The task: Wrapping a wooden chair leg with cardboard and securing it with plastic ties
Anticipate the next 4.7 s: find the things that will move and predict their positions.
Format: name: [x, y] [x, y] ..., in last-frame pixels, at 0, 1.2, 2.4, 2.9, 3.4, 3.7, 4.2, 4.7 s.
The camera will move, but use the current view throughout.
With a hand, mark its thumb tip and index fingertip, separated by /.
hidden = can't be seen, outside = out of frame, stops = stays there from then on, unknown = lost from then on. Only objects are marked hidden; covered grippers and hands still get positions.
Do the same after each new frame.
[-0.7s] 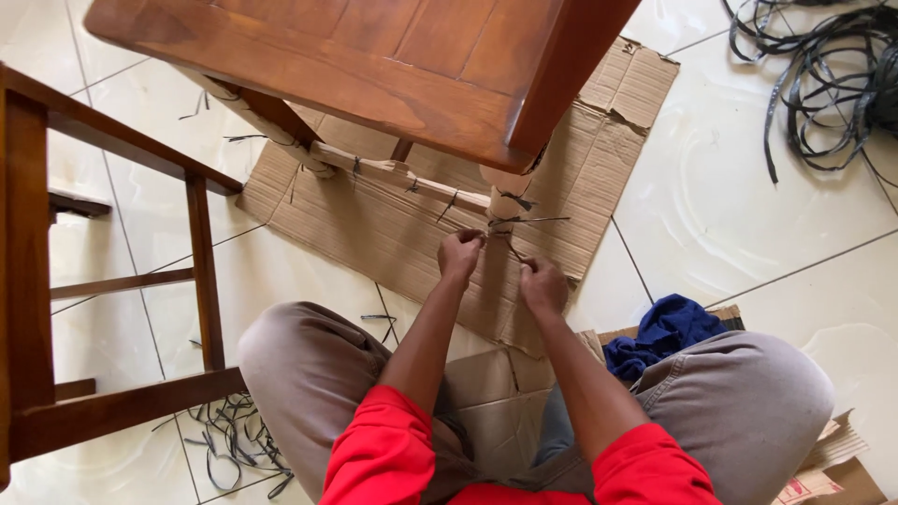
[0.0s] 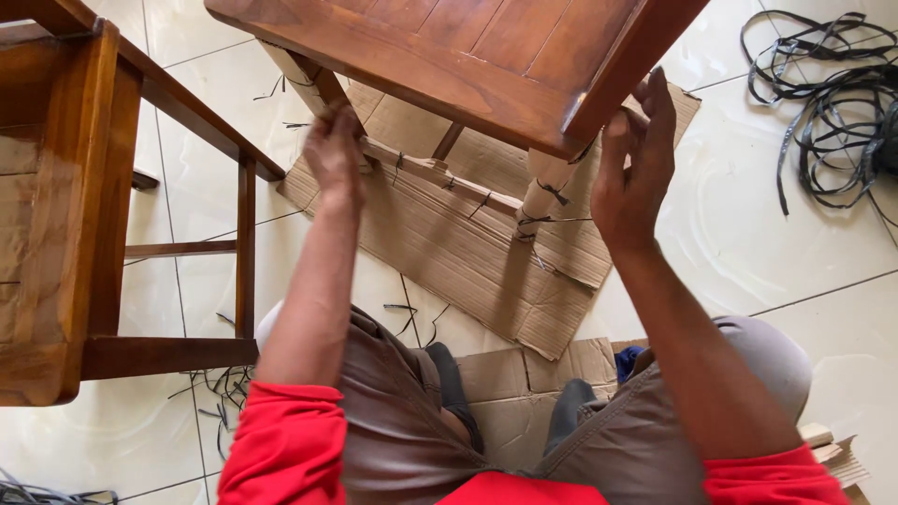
wooden chair with cardboard-wrapped legs: [456, 70] [480, 46] [570, 63] [593, 70] [609, 64] [603, 79] [601, 75] [599, 71]
large flat cardboard sheet: [484, 217] [478, 186] [540, 204] [562, 231] [531, 198] [537, 202] [555, 205] [564, 211]
left hand: [351, 111]/[347, 102] [334, 72]/[293, 52] [466, 215]/[440, 169] [503, 225]/[481, 188] [619, 255]/[599, 196] [657, 278]/[656, 220] [451, 75]/[481, 74] [415, 16]/[464, 36]
right hand: [618, 123]/[654, 73] [614, 84]/[625, 43] [854, 47]/[818, 26] [613, 124]/[696, 118] [761, 106]/[779, 64] [824, 102]/[821, 62] [838, 97]/[863, 69] [757, 216]/[844, 166]

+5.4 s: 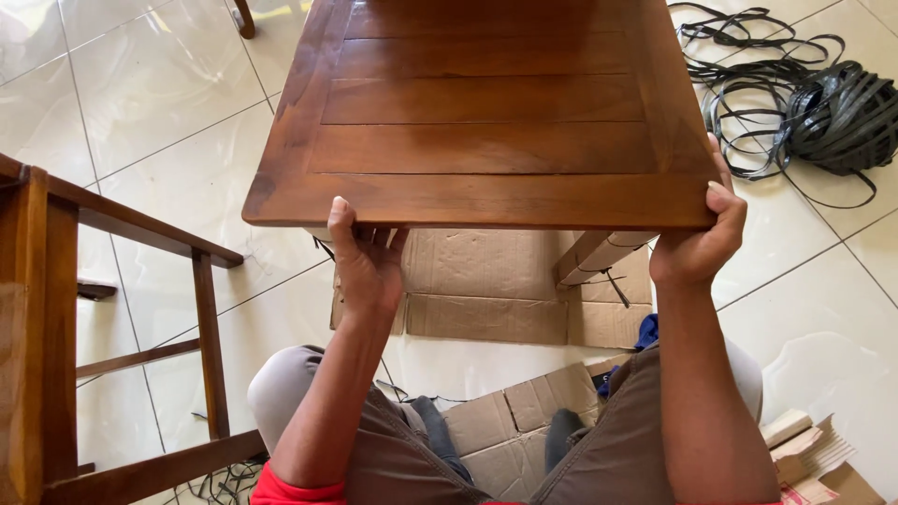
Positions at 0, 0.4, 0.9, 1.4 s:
wooden chair with cardboard-wrapped legs: [484, 126] [471, 122] [463, 118] [468, 128]
left hand: [337, 210]/[359, 209] [334, 220]/[362, 210] [330, 224]/[356, 217] [542, 460]/[536, 465]
right hand: [717, 196]/[708, 137] [714, 194]/[693, 149] [700, 197]/[688, 174] [691, 188]/[673, 159]

